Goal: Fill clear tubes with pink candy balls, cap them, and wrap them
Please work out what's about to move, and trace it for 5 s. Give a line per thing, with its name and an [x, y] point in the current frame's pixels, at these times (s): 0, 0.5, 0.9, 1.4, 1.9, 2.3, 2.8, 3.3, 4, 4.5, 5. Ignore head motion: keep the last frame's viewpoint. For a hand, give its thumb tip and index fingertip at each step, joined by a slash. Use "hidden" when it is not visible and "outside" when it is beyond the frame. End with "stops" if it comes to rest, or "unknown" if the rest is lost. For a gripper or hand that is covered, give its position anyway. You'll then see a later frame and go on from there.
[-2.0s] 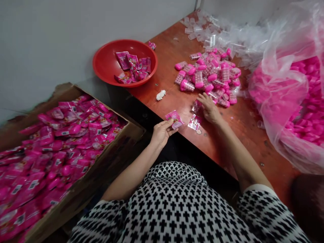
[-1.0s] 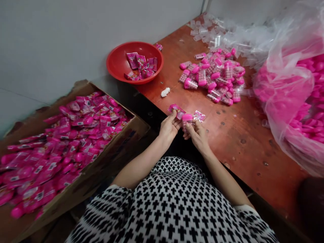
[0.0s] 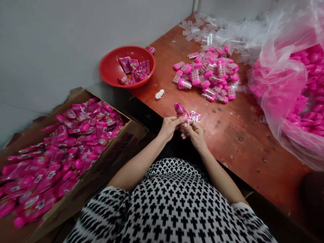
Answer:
pink printed wrapper sleeve: [181, 111] [183, 112] [175, 113] [112, 111] hidden hidden hidden hidden hidden hidden hidden
candy tube with pink cap: [185, 124] [185, 127] [181, 122] [120, 112] hidden hidden hidden hidden hidden hidden hidden
pink printed wrapper sleeve: hidden hidden hidden hidden [194, 117] [195, 118] [187, 120] [179, 116] [175, 116] [180, 112] [184, 110]
candy tube with pink cap: hidden hidden hidden hidden hidden hidden hidden [207, 107] [191, 121] [187, 124] [188, 125]
left hand: [187, 117]/[185, 122] [188, 119]/[185, 127] [182, 119]/[180, 124] [125, 115]/[139, 109] [194, 121]/[196, 117] [194, 121]/[194, 115] [189, 121]/[187, 123] [179, 116]/[178, 118] [174, 112]/[175, 114] [182, 113]/[182, 118] [191, 118]/[188, 123]
right hand: [185, 125]/[184, 125] [186, 124]/[185, 128] [187, 127]/[188, 124] [190, 117]/[191, 117] [210, 115]/[210, 117] [198, 115]/[202, 112] [199, 102]/[201, 99] [212, 104]/[211, 104] [191, 125]/[193, 124] [186, 128]/[188, 127] [188, 127]/[189, 127]

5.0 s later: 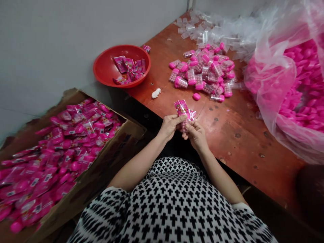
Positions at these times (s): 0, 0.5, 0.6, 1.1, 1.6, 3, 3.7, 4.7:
pink printed wrapper sleeve: hidden hidden hidden hidden [189, 116] [186, 117] [178, 118] [181, 109]
candy tube with pink cap: [217, 98] [217, 98] [217, 98] [217, 98] [217, 98] [224, 93] [211, 106] [186, 123]
left hand: [188, 116]/[185, 121] [187, 116]/[185, 121] [187, 118]/[186, 123] [186, 122]/[185, 125] [136, 112]/[139, 106] [186, 120]/[184, 121] [178, 116]/[177, 118] [186, 115]/[184, 119]
right hand: [185, 125]/[186, 125] [184, 126]/[188, 123] [185, 125]/[189, 123] [185, 127]/[188, 124] [194, 116]/[194, 119] [211, 96]/[215, 95] [210, 112]/[211, 111] [185, 129]/[185, 128]

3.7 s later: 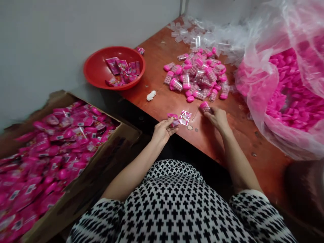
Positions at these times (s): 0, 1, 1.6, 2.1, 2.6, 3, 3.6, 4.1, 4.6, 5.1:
pink printed wrapper sleeve: [174, 120] [176, 112] [180, 112] [175, 115] hidden hidden hidden hidden hidden hidden
candy tube with pink cap: [206, 108] [182, 125] [184, 125] [178, 126] hidden hidden hidden hidden hidden hidden
pink printed wrapper sleeve: hidden hidden hidden hidden [185, 117] [185, 117] [183, 118] [178, 118] [173, 119] [175, 119]
candy tube with pink cap: hidden [224, 92] [224, 92] [224, 92] [224, 92] [224, 92] [224, 92] [224, 92] [227, 86] [221, 103]
left hand: [174, 119]/[173, 121] [182, 118]/[180, 121] [186, 120]/[184, 125] [181, 122]/[179, 126] [113, 116]/[127, 107] [184, 118]/[185, 115] [182, 119]/[181, 120] [181, 119]/[177, 121] [176, 120]/[174, 122] [174, 115]/[174, 117]
right hand: [205, 114]/[205, 113] [181, 131]/[181, 130] [183, 130]/[183, 132] [183, 128]/[181, 128] [190, 119]/[190, 122] [196, 118]/[195, 122] [186, 115]/[190, 110] [184, 114]/[185, 109] [220, 94]/[216, 90] [217, 106]/[216, 105]

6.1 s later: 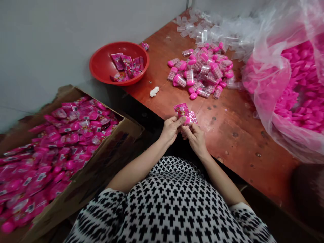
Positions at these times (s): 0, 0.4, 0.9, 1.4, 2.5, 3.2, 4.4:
pink printed wrapper sleeve: [181, 111] [183, 112] [189, 117] [185, 115] [180, 108] [183, 125] [182, 112]
candy tube with pink cap: [186, 125] [187, 125] [187, 128] [185, 129] [199, 119] [203, 114] [187, 127]
left hand: [188, 117]/[185, 121] [190, 120]/[187, 124] [193, 128]/[187, 132] [190, 123]/[189, 127] [183, 115]/[183, 118] [185, 123]/[183, 127] [187, 115]/[185, 116]
right hand: [184, 127]/[184, 128] [185, 127]/[184, 129] [189, 115]/[191, 109] [193, 113]/[196, 110] [199, 120]/[201, 122] [190, 119]/[192, 117] [187, 129]/[184, 132]

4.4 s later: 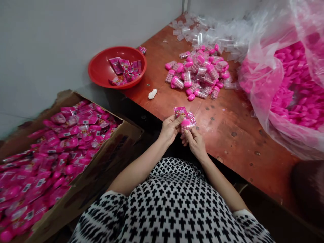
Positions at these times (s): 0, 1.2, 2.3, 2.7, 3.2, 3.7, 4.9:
pink printed wrapper sleeve: hidden hidden hidden hidden [188, 118] [188, 118] [181, 116]
left hand: [185, 116]/[183, 117] [189, 121]/[186, 127] [186, 124]/[184, 131] [184, 127]/[183, 131] [97, 112]/[113, 106] [154, 94]/[150, 92] [182, 118]/[182, 121]
right hand: [185, 130]/[183, 132] [187, 127]/[184, 131] [187, 127]/[184, 131] [186, 127]/[187, 128] [176, 121]/[176, 122] [189, 127]/[188, 129] [184, 116]/[185, 112]

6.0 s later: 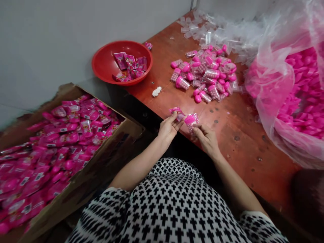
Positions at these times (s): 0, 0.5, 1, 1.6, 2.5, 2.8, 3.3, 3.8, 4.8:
pink printed wrapper sleeve: [177, 113] [182, 113] [184, 109] [188, 107] [185, 106] [185, 103] [202, 112] [205, 110] [230, 120]
candy tube with pink cap: [191, 124] [189, 126] [190, 126] [190, 124] [190, 122] [193, 119] [203, 122] [200, 122] [204, 122]
left hand: [177, 112]/[178, 113] [185, 113]/[184, 116] [191, 114]/[188, 119] [193, 113]/[189, 119] [189, 113]/[190, 116] [188, 109]/[191, 113] [202, 119]/[201, 122] [198, 120]/[197, 122] [204, 122]/[203, 123]
right hand: [195, 128]/[192, 128] [193, 129]/[190, 129] [193, 127]/[190, 128] [193, 125]/[189, 126] [195, 125]/[191, 124] [200, 122]/[196, 121] [206, 112]/[205, 106] [204, 112]/[208, 109] [206, 122]/[204, 119]

